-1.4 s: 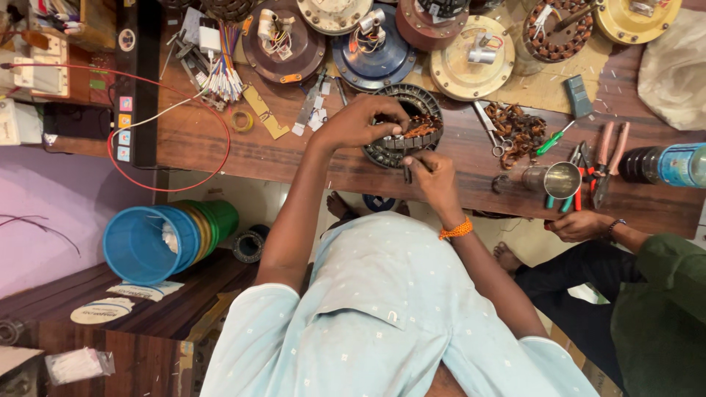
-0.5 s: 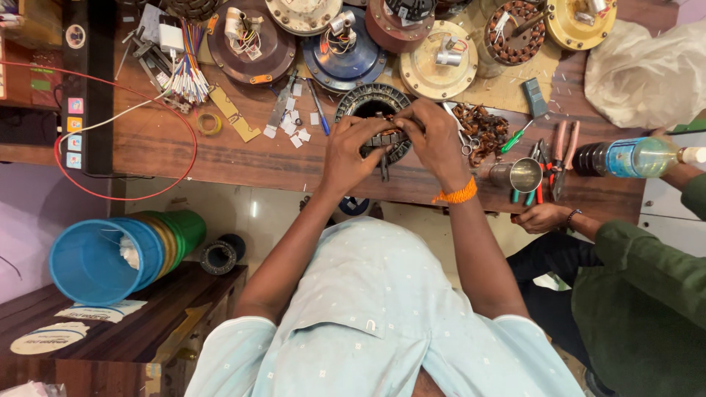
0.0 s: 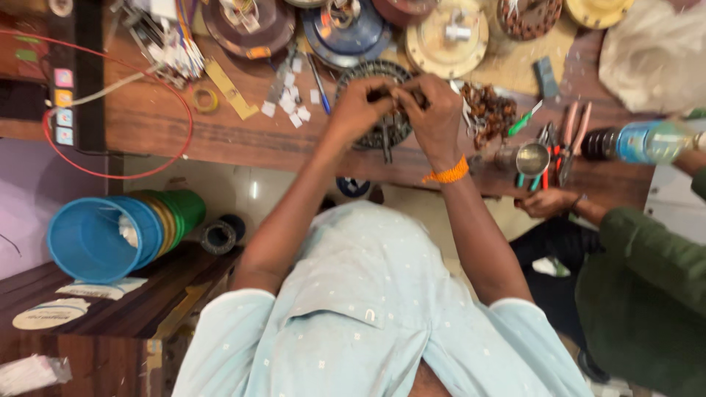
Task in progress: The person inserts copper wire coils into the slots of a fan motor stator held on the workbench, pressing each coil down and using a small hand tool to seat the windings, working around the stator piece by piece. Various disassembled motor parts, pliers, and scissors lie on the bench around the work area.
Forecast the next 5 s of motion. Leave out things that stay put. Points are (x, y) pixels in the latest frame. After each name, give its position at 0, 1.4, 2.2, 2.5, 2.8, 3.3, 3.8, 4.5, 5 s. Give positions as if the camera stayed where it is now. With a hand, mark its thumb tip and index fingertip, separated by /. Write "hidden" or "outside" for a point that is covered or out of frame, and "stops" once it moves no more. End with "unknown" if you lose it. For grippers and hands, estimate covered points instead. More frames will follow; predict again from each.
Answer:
left hand: (395, 102)/(399, 95) (379, 132)/(375, 101) (388, 133)/(388, 108) (389, 133)/(390, 108) (394, 125)/(392, 94) (377, 107)/(382, 99) (380, 123)/(383, 101) (392, 130)/(389, 106) (394, 105)/(385, 82)
right hand: (394, 90)/(407, 90) (385, 121)/(386, 122) (413, 126)/(415, 122) (403, 111)/(406, 106) (397, 88)/(401, 83) (390, 124)/(396, 125) (394, 132)/(393, 136) (405, 119)/(407, 119) (394, 87)/(399, 81)

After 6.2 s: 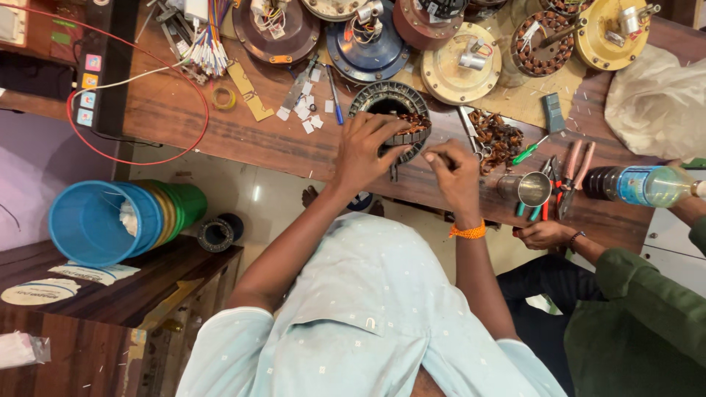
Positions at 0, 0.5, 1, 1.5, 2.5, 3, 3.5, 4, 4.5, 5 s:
left hand: (407, 150)/(406, 124) (411, 134)/(400, 108) (389, 132)/(396, 126) (409, 157)/(409, 128) (398, 128)/(403, 119) (395, 141)/(402, 128) (406, 137)/(417, 127) (388, 134)/(397, 126) (397, 148)/(393, 125) (394, 150)/(397, 116)
right hand: (424, 151)/(425, 150) (413, 111)/(417, 105) (399, 154)/(404, 156) (424, 147)/(424, 148) (404, 136)/(412, 135) (401, 159)/(404, 162) (402, 151)/(402, 156) (391, 159)/(387, 167) (406, 146)/(399, 155) (406, 152)/(402, 153)

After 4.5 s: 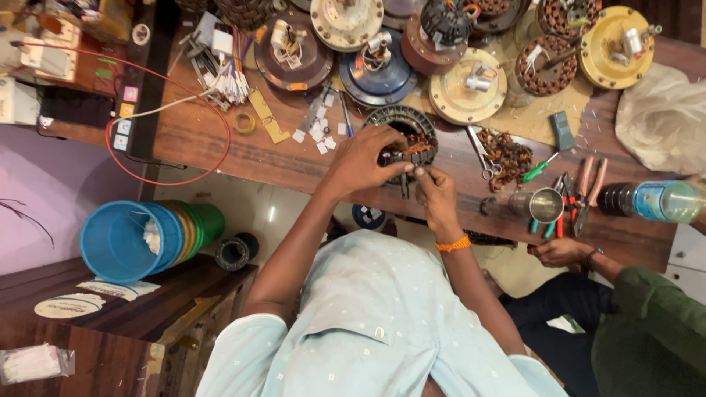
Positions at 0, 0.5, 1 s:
right hand: (416, 165)/(409, 173) (415, 170)/(411, 171) (427, 164)/(427, 162)

